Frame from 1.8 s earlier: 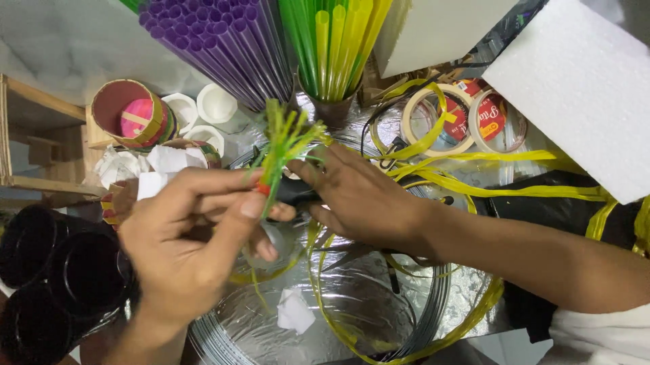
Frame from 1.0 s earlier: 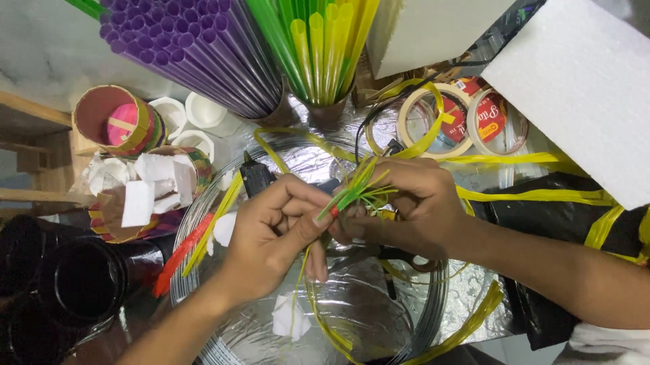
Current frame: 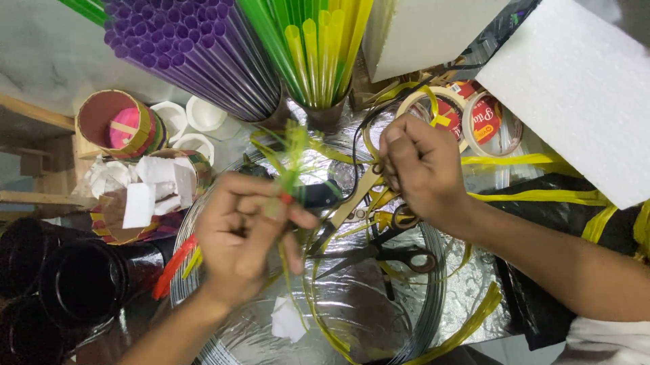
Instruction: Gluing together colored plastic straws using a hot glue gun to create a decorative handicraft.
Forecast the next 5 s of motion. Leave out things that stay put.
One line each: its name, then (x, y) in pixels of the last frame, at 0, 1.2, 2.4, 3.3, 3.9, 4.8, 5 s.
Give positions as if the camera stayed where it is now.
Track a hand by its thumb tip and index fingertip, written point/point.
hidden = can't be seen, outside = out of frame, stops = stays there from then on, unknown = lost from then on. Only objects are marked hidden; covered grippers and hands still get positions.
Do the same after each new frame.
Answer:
green and yellow straw flower on a stem: (289, 177) (348, 199) (357, 216) (355, 195) (297, 177) (355, 195) (351, 207)
left hand: (280, 203)/(284, 200) (334, 225)/(328, 209) (341, 240)/(335, 248) (342, 228)/(340, 219) (305, 208)/(312, 211) (337, 227)/(339, 217) (339, 233)/(343, 231)
right hand: (387, 137)/(379, 155) (348, 212)/(341, 199) (347, 234)/(347, 224) (344, 215)/(342, 200) (366, 165)/(371, 171) (339, 215)/(335, 201) (342, 229)/(347, 220)

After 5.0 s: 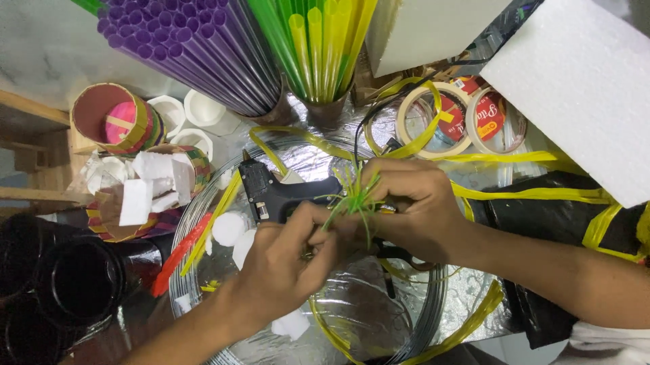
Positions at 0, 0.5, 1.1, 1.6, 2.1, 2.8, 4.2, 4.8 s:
green and yellow straw flower on a stem: (353, 205) (342, 193) (347, 192) (339, 182) (358, 194) (352, 195) (355, 180) (352, 180)
left hand: (341, 231)/(345, 229) (340, 227)/(339, 221) (341, 229)/(352, 221) (331, 221)/(355, 198) (343, 227)/(364, 215) (337, 221)/(334, 210) (340, 224)/(334, 214) (338, 224)/(333, 200)
right hand: (344, 227)/(349, 218) (348, 205)/(351, 201) (350, 212)/(341, 196) (342, 220)/(339, 192) (359, 204)/(346, 201) (352, 210)/(342, 203) (346, 219)/(346, 207) (350, 211)/(352, 208)

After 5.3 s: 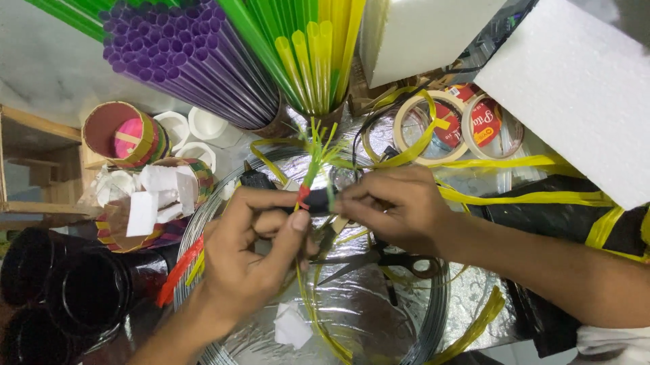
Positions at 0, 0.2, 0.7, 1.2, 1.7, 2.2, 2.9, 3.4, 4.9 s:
green and yellow straw flower on a stem: (310, 175) (295, 174) (248, 173) (261, 161) (315, 175) (323, 179) (325, 178) (326, 178) (255, 149)
black hot glue gun: (266, 186) (266, 186) (277, 213) (345, 248) (375, 239) (375, 234) (378, 232) (381, 232) (374, 228)
left hand: (302, 218)/(295, 202) (281, 216)/(279, 202) (234, 216)/(228, 202) (241, 205)/(244, 192) (290, 212)/(302, 200) (303, 216)/(306, 204) (305, 217)/(304, 208) (306, 218)/(304, 213) (251, 200)/(250, 199)
right hand: (334, 206)/(339, 199) (314, 221)/(319, 203) (306, 202)/(285, 185) (343, 232)/(349, 211) (373, 220)/(365, 209) (371, 213)/(368, 207) (377, 211)/(372, 208) (375, 212)/(373, 208) (368, 213)/(361, 201)

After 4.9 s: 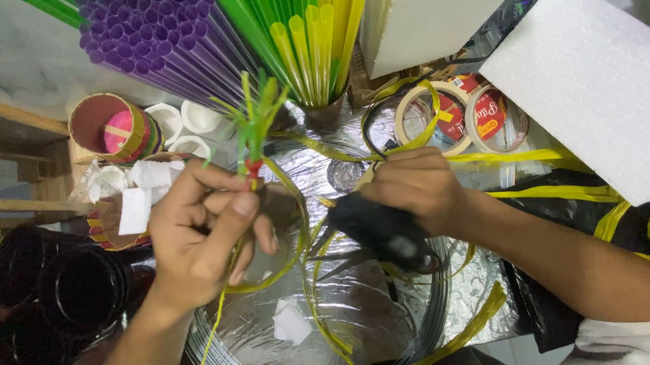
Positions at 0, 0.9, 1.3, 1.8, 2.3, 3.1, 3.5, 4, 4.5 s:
green and yellow straw flower on a stem: (253, 147) (300, 182) (315, 193) (319, 186) (322, 193) (309, 190) (323, 195) (326, 195) (332, 202)
black hot glue gun: (378, 229) (312, 207) (261, 190) stops
left hand: (249, 200)/(248, 199) (288, 223)/(286, 221) (300, 227)/(291, 213) (305, 226)/(294, 210) (306, 229)/(297, 218) (309, 232)/(308, 226) (316, 237)/(321, 230) (310, 238)/(318, 235) (316, 241)/(322, 249)
right hand: (370, 212)/(363, 199) (316, 230)/(298, 189) (311, 237)/(327, 210) (314, 218)/(321, 212) (322, 212)/(326, 215) (323, 233)/(320, 201) (323, 226)/(330, 216) (326, 226)/(328, 218) (337, 199)/(320, 198)

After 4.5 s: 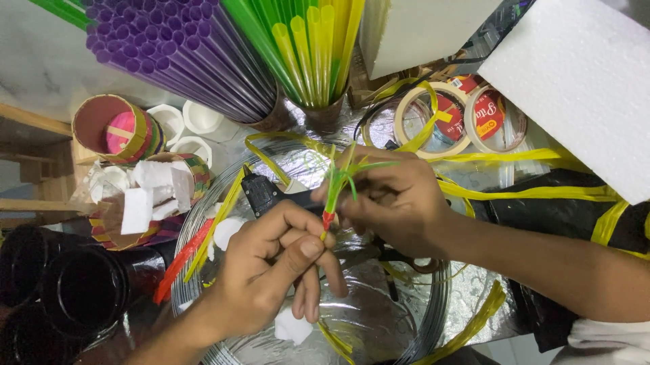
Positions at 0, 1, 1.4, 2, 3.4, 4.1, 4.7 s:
green and yellow straw flower on a stem: (332, 199) (327, 190) (329, 189) (332, 192) (322, 197) (314, 200) (299, 190)
dark-handled scissors: (384, 250) (384, 250) (384, 250) (384, 250) (384, 250) (384, 250) (358, 258)
left hand: (317, 238)/(323, 246) (317, 231)/(319, 239) (318, 230)/(318, 233) (320, 229)/(318, 223) (325, 227)/(331, 207) (313, 216)/(327, 216) (294, 204)/(321, 196)
right hand: (338, 197)/(320, 195) (327, 222)/(336, 221) (328, 256)/(315, 211) (326, 213)/(321, 201) (331, 205)/(322, 172) (329, 198)/(333, 187) (383, 265)/(379, 254)

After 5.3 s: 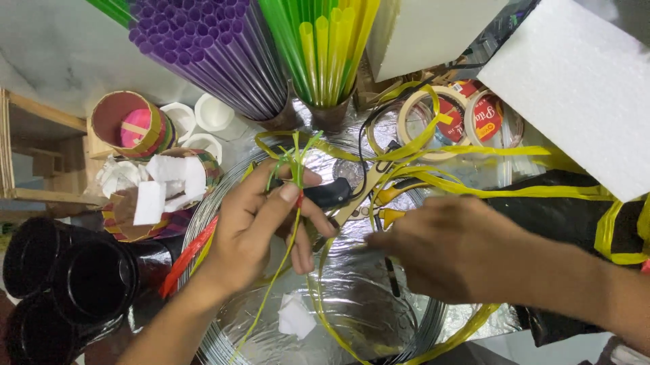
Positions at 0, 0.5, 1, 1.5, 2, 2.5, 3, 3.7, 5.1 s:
green and yellow straw flower on a stem: (298, 180) (342, 199) (354, 208) (326, 193) (357, 209) (359, 205) (357, 204) stops
dark-handled scissors: (364, 253) (388, 213) (401, 209) (383, 227) (405, 209) (401, 208) (365, 204) (388, 205) (384, 203)
left hand: (292, 190)/(316, 184) (333, 212)/(338, 218) (340, 223)/(343, 226) (320, 206)/(328, 211) (346, 224)/(348, 225) (349, 224)/(351, 224) (347, 219)/(350, 221) (341, 214)/(345, 218) (343, 218)/(347, 217)
right hand: (402, 259)/(393, 252) (388, 236)/(381, 201) (393, 234)/(377, 200) (386, 226)/(379, 219) (395, 224)/(378, 187) (389, 226)/(372, 196) (387, 215)/(369, 204) (387, 220)/(375, 196) (379, 220)/(367, 191)

